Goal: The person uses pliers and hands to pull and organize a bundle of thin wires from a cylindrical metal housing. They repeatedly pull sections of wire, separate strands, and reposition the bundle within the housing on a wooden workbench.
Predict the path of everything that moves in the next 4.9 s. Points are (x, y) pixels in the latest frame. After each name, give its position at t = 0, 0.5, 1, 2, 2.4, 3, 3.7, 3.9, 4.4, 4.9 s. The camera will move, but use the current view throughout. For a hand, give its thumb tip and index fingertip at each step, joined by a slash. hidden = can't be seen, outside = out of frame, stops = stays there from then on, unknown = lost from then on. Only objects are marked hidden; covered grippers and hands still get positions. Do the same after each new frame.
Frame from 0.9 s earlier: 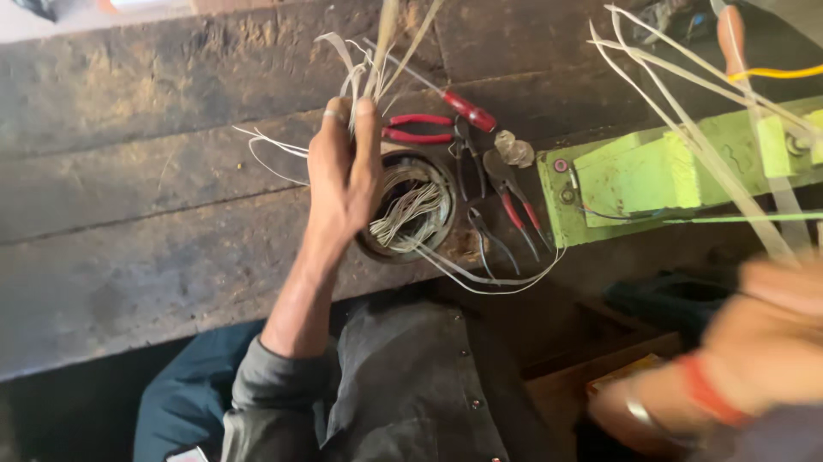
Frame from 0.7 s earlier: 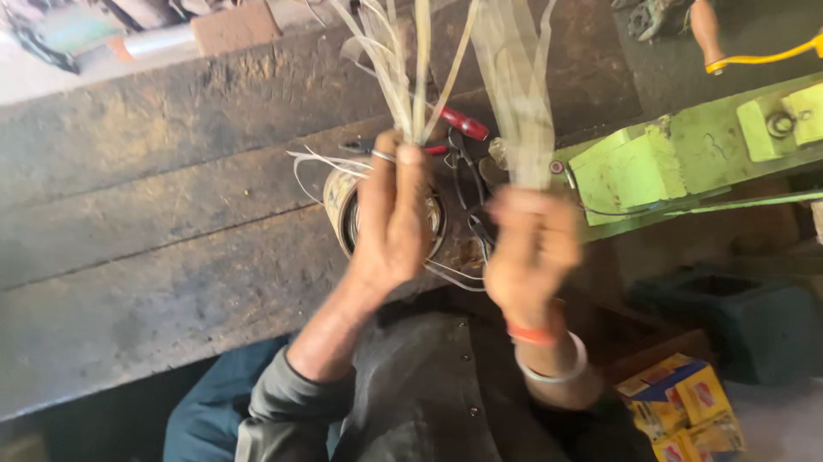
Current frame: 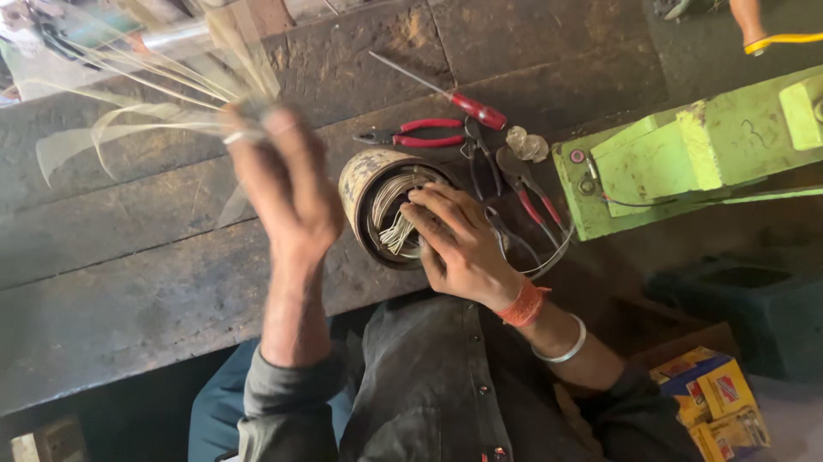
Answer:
bundle of loose pale wire strands: (225, 96) (366, 119) (366, 113) (374, 143) (376, 143) (409, 135) (390, 142) (381, 125) (384, 113) (355, 102)
cylindrical metal housing: (392, 208) (401, 220) (397, 210) (412, 207) (414, 206) (423, 212) (414, 219) (416, 198) (410, 195) (418, 198)
coil of white wire: (396, 218) (392, 247) (401, 249) (420, 253) (440, 251) (473, 248) (470, 253) (464, 204) stops
left hand: (296, 124)/(290, 109) (448, 174)/(386, 150) (455, 170)/(394, 155) (456, 185)/(420, 144) (469, 188)/(430, 147) (464, 210)/(440, 171) (458, 202)/(421, 176) (440, 170)/(397, 149) (427, 139)/(383, 134) (333, 166)/(336, 164)
right hand: (425, 237)/(412, 205) (419, 255)/(406, 238) (431, 260)/(416, 247) (429, 276)/(455, 259) (417, 279)/(450, 271) (483, 297)/(509, 291) (475, 307)/(496, 285) (526, 265)/(540, 213) (478, 299)/(488, 294) (468, 292)/(479, 289)

